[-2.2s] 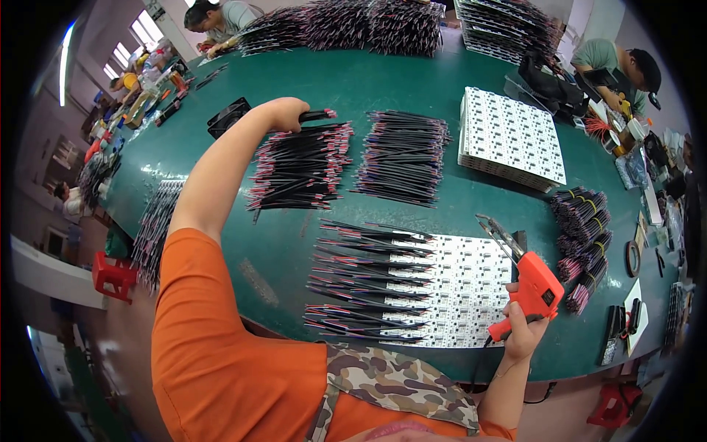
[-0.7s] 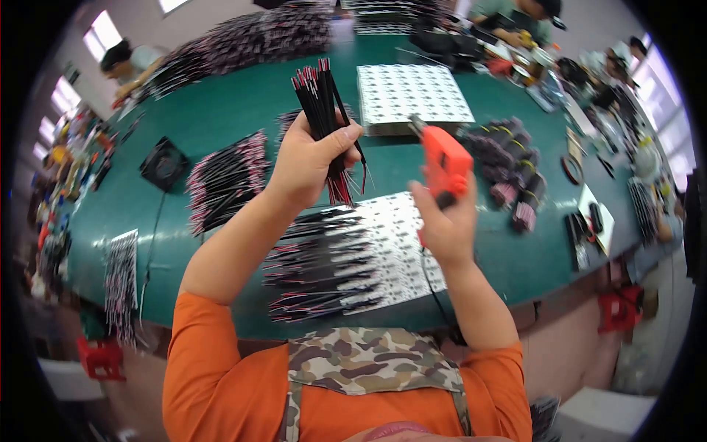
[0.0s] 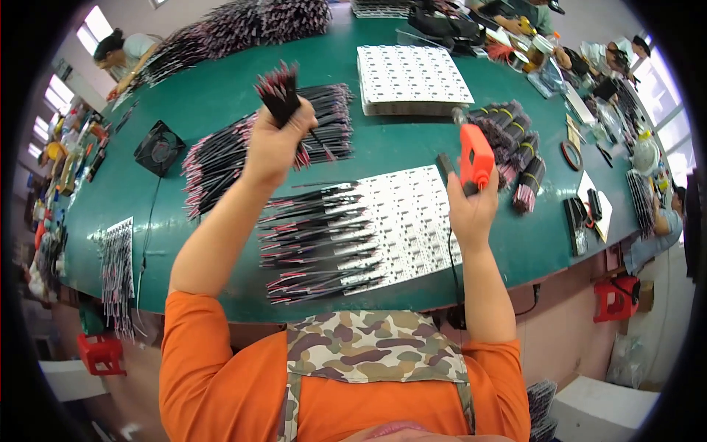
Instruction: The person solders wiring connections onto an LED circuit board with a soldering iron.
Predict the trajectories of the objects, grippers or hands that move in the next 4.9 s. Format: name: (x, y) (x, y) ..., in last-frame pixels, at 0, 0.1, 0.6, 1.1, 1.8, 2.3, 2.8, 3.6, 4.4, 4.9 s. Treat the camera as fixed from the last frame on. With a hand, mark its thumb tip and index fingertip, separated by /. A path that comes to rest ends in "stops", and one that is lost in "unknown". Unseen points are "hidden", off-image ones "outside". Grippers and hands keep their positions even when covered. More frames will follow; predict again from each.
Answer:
orange soldering gun: (475, 155) (469, 163) (470, 170) (466, 170) (480, 195) (471, 214) (467, 212) (453, 219) stops
bunch of black wires with red and white tips: (287, 114) (288, 125) (300, 147) (304, 141) (330, 176) (337, 187) stops
left hand: (310, 108)/(309, 110) (310, 120)/(310, 119) (314, 135)/(311, 127) (320, 133)/(318, 128) (345, 181)/(361, 169) (354, 203)/(361, 192) (355, 207)/(366, 190) (358, 201)/(374, 189) (360, 200)/(370, 189) (362, 199)/(365, 193)
right hand: (454, 175)/(480, 150) (449, 186)/(471, 161) (450, 189)/(467, 165) (448, 192)/(464, 167) (472, 215)/(467, 195) (461, 241)/(460, 214) (457, 241)/(456, 213) (447, 245)/(450, 208) (448, 251)/(450, 217) (446, 250)/(445, 219)

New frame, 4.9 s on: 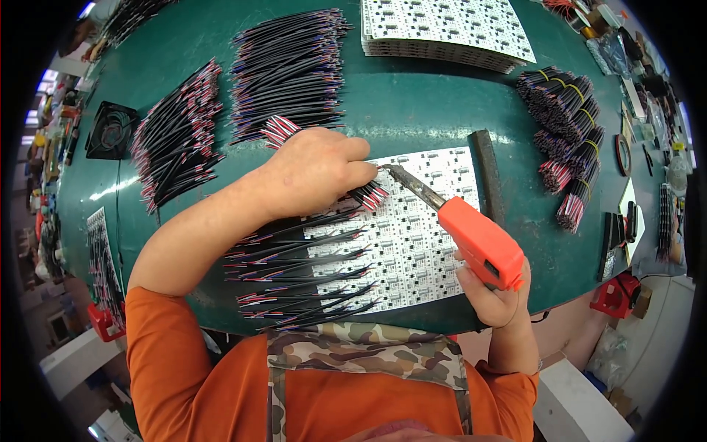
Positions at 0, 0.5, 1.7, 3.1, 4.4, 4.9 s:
orange soldering gun: (476, 238) (475, 239) (481, 242) (477, 243) (489, 237) (497, 246)
bunch of black wires with red and white tips: (324, 164) (324, 162) (324, 164) (323, 165) (311, 136) (312, 167)
left hand: (354, 183)/(358, 175) (354, 183)/(358, 175) (354, 183)/(355, 176) (355, 190)/(354, 178) (347, 154)/(341, 131) (341, 178)/(356, 166)
right hand: (461, 276)/(469, 232) (460, 276)/(471, 230) (465, 276)/(473, 237) (469, 274)/(471, 245) (474, 273)/(483, 234) (479, 279)/(490, 241)

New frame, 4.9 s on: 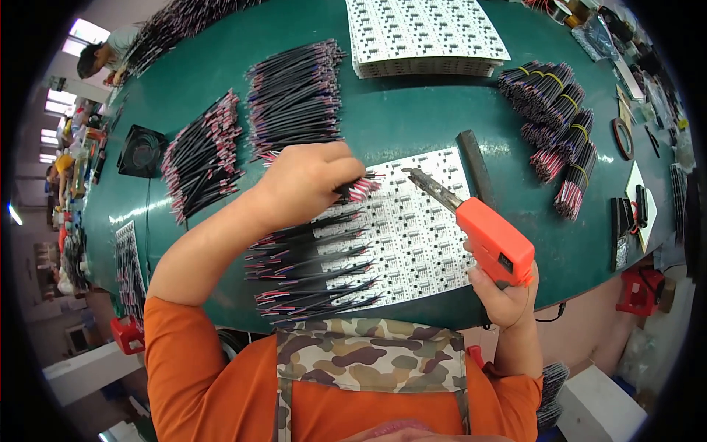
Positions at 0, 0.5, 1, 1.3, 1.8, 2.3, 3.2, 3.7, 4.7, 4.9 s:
orange soldering gun: (490, 236) (476, 245) (469, 244) (467, 246) (480, 247) (471, 246) (477, 249) (471, 251) stops
bunch of black wires with red and white tips: (318, 177) (328, 199) (329, 199) (331, 198) (330, 198) (330, 195) (330, 193) (330, 188) stops
left hand: (344, 186)/(355, 174) (349, 217)/(371, 196) (355, 210)/(360, 202) (351, 222)/(369, 196) (354, 223)/(369, 196) (355, 207)/(360, 201) (350, 208)/(369, 196) stops
right hand: (476, 270)/(483, 233) (464, 282)/(468, 246) (459, 280)/(465, 242) (460, 277)/(467, 238) (468, 280)/(475, 235) (464, 281)/(470, 239) (468, 284)/(473, 240) (464, 285)/(467, 247) (461, 285)/(469, 240) (461, 285)/(470, 239)

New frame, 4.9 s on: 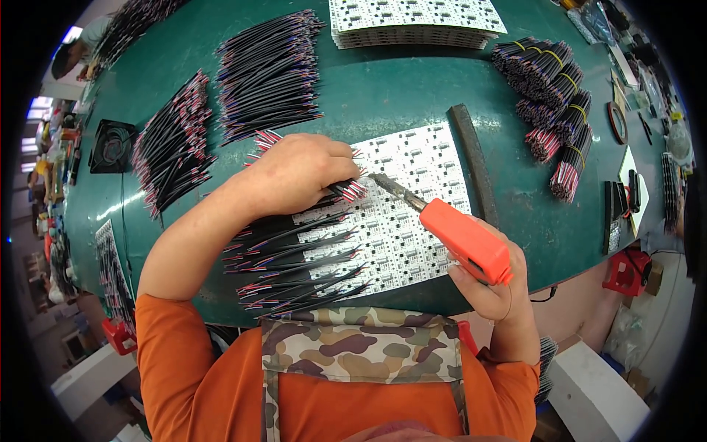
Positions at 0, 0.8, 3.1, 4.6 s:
orange soldering gun: (461, 236) (476, 231) (513, 220) (476, 245)
bunch of black wires with red and white tips: (308, 167) (299, 165) (256, 164) (314, 197)
left hand: (329, 184)/(355, 174) (318, 178)/(347, 166) (291, 170)/(289, 155) (346, 209)/(352, 199)
right hand: (454, 271)/(463, 222) (462, 269)/(469, 226) (488, 257)/(495, 217) (463, 283)/(462, 246)

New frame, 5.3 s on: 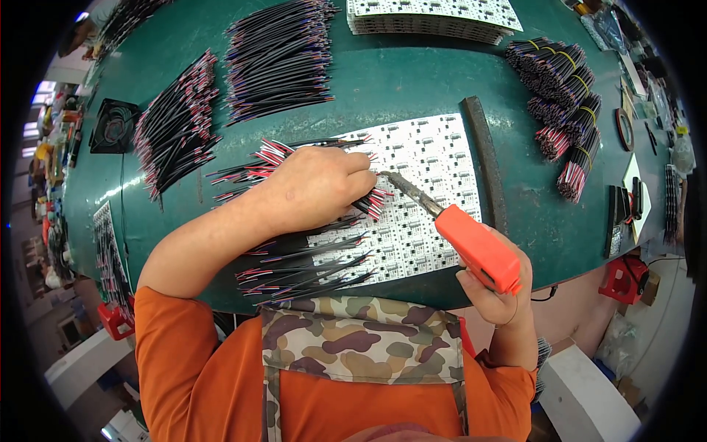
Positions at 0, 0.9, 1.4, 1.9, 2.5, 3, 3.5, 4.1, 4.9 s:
orange soldering gun: (473, 243) (478, 246) (474, 247) (479, 247) (481, 248) (475, 249) (475, 251) (488, 251) (491, 251)
bunch of black wires with red and white tips: (321, 180) (322, 179) (323, 179) (323, 179) (324, 178) (324, 174) (325, 173) (307, 148) (280, 109)
left hand: (343, 204)/(368, 179) (353, 193)/(359, 183) (344, 205)/(368, 181) unknown
right hand: (463, 276)/(474, 231) (466, 278)/(478, 232) (464, 280)/(477, 234) (466, 280)/(478, 235) (467, 281)/(477, 240) (465, 283)/(475, 238) (465, 285)/(477, 237) (470, 289)/(480, 240) (475, 287)/(492, 240)

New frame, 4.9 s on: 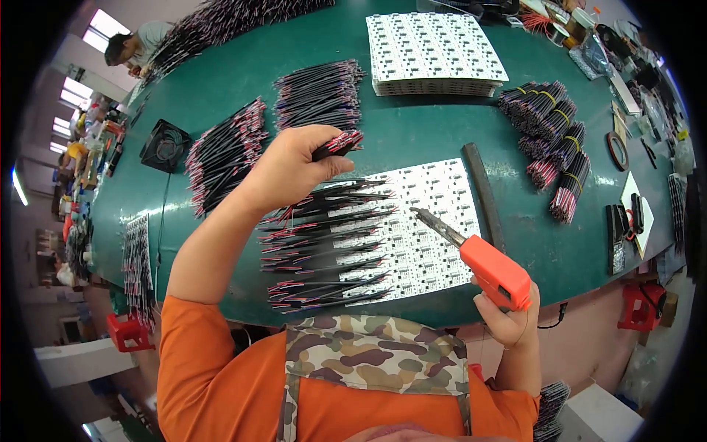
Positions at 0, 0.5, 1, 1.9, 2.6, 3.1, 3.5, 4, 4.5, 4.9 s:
orange soldering gun: (490, 267) (512, 251) (508, 247) (513, 274) (482, 278) (478, 280) (487, 281) (482, 282) (478, 284) (488, 284)
bunch of black wires with red and white tips: (323, 149) (199, 111) (318, 173) (350, 229) stops
left hand: (349, 166)/(346, 147) (201, 84)/(206, 73) (350, 184)/(331, 173) (376, 240)/(386, 230) (373, 241)/(390, 228) (373, 241)/(389, 228) (373, 241)/(390, 228) (379, 237)/(384, 231) stops
right hand: (478, 300)/(491, 258) (489, 284)/(496, 251) (488, 276)/(496, 242) (487, 312)/(498, 271) (472, 309)/(474, 278) (473, 306)/(479, 270) (476, 309)/(482, 273) (474, 310)/(478, 276) (473, 311)/(480, 271) (477, 313)/(480, 281)

